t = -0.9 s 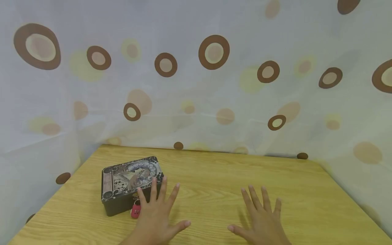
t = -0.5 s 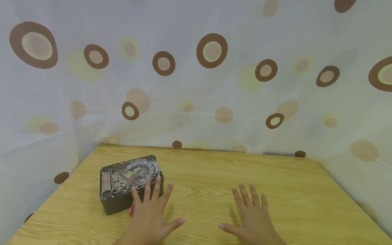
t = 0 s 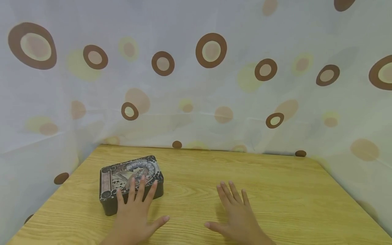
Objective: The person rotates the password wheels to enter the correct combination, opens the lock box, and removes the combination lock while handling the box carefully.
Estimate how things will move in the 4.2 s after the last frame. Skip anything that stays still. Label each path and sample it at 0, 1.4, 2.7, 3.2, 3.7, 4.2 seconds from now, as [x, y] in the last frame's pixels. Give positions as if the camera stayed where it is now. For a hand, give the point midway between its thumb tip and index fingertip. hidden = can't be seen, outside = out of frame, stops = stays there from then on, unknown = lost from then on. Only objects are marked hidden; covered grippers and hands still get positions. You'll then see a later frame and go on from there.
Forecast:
left hand: [169, 194] [136, 195] [138, 198] stops
right hand: [215, 199] [173, 195] [151, 191] [151, 191] unknown

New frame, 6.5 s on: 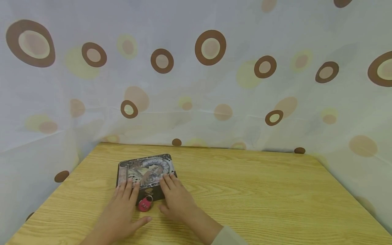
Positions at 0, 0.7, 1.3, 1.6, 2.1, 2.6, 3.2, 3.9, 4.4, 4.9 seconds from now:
black illustrated tin box: [147, 178] [154, 176] [158, 177] [160, 177] [164, 177] [167, 177] [172, 177] [177, 177] [181, 178] [184, 178]
pink combination padlock: [145, 204] [151, 203] [156, 203] [157, 203] [161, 202] [164, 202] [168, 202] [173, 202] [177, 203] [180, 203]
left hand: [152, 196] [158, 196] [163, 195] [165, 195] [168, 194] [171, 194] unknown
right hand: [166, 189] [172, 188] [177, 188] [178, 188] unknown

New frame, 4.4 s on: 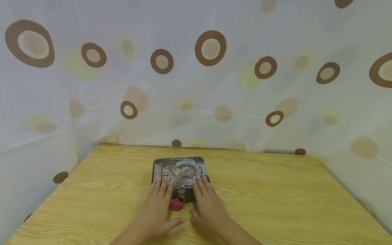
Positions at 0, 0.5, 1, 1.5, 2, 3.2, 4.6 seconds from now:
black illustrated tin box: [181, 179] [184, 179] [188, 180] [192, 180] [196, 180] [204, 181] [207, 180]
pink combination padlock: [176, 204] [180, 205] [183, 204] [187, 204] [191, 205] [199, 205] [202, 205]

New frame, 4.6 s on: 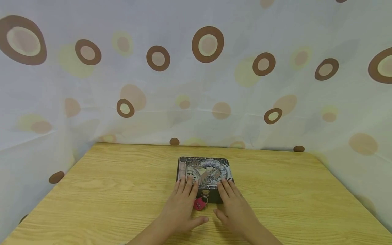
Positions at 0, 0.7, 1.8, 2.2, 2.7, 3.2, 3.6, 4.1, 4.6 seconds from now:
left hand: [208, 196] [209, 204] [206, 206] [206, 206] [209, 207] [209, 207] [205, 204] stops
right hand: [220, 193] [216, 199] [211, 205] [211, 204] [212, 204] [214, 202] [213, 202] [213, 201] [209, 202]

